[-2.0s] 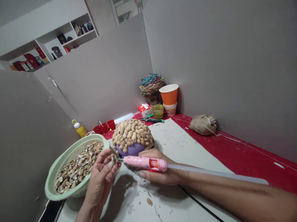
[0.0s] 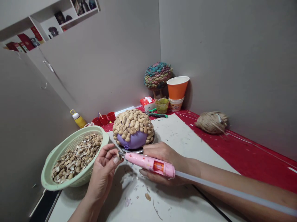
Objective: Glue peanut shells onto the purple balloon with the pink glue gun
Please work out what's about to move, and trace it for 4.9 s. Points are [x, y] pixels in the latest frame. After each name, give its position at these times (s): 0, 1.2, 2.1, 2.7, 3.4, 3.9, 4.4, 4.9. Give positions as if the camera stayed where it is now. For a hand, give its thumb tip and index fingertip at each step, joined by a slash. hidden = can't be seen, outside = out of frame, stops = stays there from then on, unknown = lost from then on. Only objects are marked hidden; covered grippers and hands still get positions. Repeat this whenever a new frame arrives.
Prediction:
peanut shell: [121, 157] [118, 157] [116, 155] [116, 155] [115, 154] [118, 156] stops
left hand: [119, 157]/[114, 145] [117, 158]/[112, 145] [115, 156]/[110, 145] [113, 157]/[108, 144] [113, 156]/[107, 144] [118, 156]/[111, 145] stops

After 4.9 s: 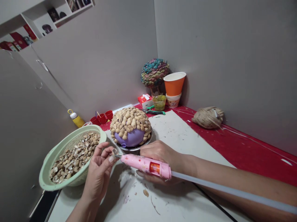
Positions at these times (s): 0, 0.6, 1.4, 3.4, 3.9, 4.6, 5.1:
pink glue gun: [146, 165] [146, 167] [145, 166] hidden hidden [156, 116] [156, 115]
peanut shell: [115, 154] [114, 152] [112, 151] [109, 159] [108, 158] [123, 151] [130, 137]
left hand: [115, 155]/[108, 143] [113, 154]/[106, 143] [110, 153]/[105, 142] [107, 160]/[103, 150] [107, 159]/[102, 150] [126, 158]/[118, 149] [131, 142]/[132, 136]

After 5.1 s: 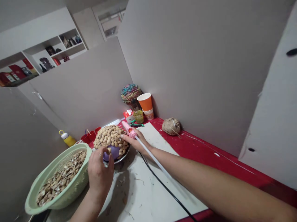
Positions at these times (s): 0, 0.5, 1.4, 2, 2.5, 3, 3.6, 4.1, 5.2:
pink glue gun: [129, 130] [129, 130] [129, 130] [129, 131] [128, 132] [123, 122] [109, 126] stops
left hand: [110, 155]/[109, 150] [109, 152]/[108, 148] [109, 153]/[110, 150] [108, 152]/[108, 150] [105, 154]/[106, 151] [105, 154]/[104, 151] [104, 155]/[104, 152] [105, 154]/[104, 152] [107, 153]/[93, 141]
right hand: [121, 136]/[126, 135] [121, 135]/[125, 134] [121, 136]/[127, 136] [122, 136]/[126, 135] [121, 137]/[127, 137] [115, 127]/[123, 128] [105, 135]/[112, 131] [107, 136]/[114, 131] [106, 138]/[113, 132]

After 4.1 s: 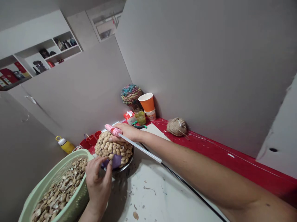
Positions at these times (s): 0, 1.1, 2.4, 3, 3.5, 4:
pink glue gun: [114, 130] [114, 131] [114, 131] [115, 130] [128, 130] [129, 135]
left hand: [110, 162]/[108, 160] [111, 160]/[95, 148] [109, 157]/[100, 144] [101, 163]/[93, 151] [101, 170]/[95, 160] [109, 173]/[100, 162]
right hand: [110, 141]/[117, 136] [109, 143]/[116, 136] [110, 143]/[116, 136] [109, 143]/[116, 136] [119, 136]/[124, 138] [119, 143]/[120, 139]

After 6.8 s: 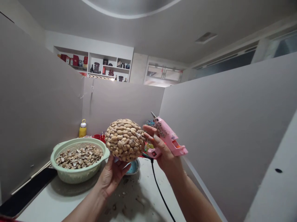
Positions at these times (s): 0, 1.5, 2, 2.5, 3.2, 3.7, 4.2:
pink glue gun: [167, 136] [164, 148] [160, 147] [166, 148] [177, 149] [163, 150] [158, 152]
purple balloon covered in peanut shells: [125, 141] [116, 135] [122, 125] [127, 125] [137, 143] [138, 149] [135, 150]
left hand: [114, 151]/[121, 151] [111, 152]/[125, 146] [119, 140]/[131, 140] [122, 138]/[131, 140] [137, 158]/[124, 145] [138, 164]/[123, 148] [135, 165]/[122, 149]
right hand: [154, 136]/[148, 127] [157, 144]/[155, 143] [154, 143]/[151, 143] [158, 142]/[156, 144] [171, 145]/[164, 145] [156, 147]/[153, 145] [150, 150]/[149, 148]

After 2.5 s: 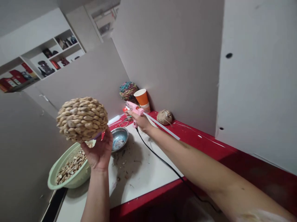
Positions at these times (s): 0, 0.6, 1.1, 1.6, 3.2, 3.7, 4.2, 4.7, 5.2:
pink glue gun: [135, 110] [131, 110] [131, 115] [132, 118] hidden [129, 122] [133, 119] [135, 119] [136, 122]
purple balloon covered in peanut shells: [83, 120] [105, 127] [113, 129] [114, 130] [111, 137] [112, 140] stops
left hand: [80, 138]/[97, 130] [106, 142]/[96, 136] [116, 143]/[97, 140] [117, 144]/[99, 140] [112, 146]/[103, 144] [113, 155]/[103, 151] unknown
right hand: [125, 110]/[126, 113] [123, 111]/[122, 113] [124, 117]/[124, 116] [125, 121]/[125, 120] unknown

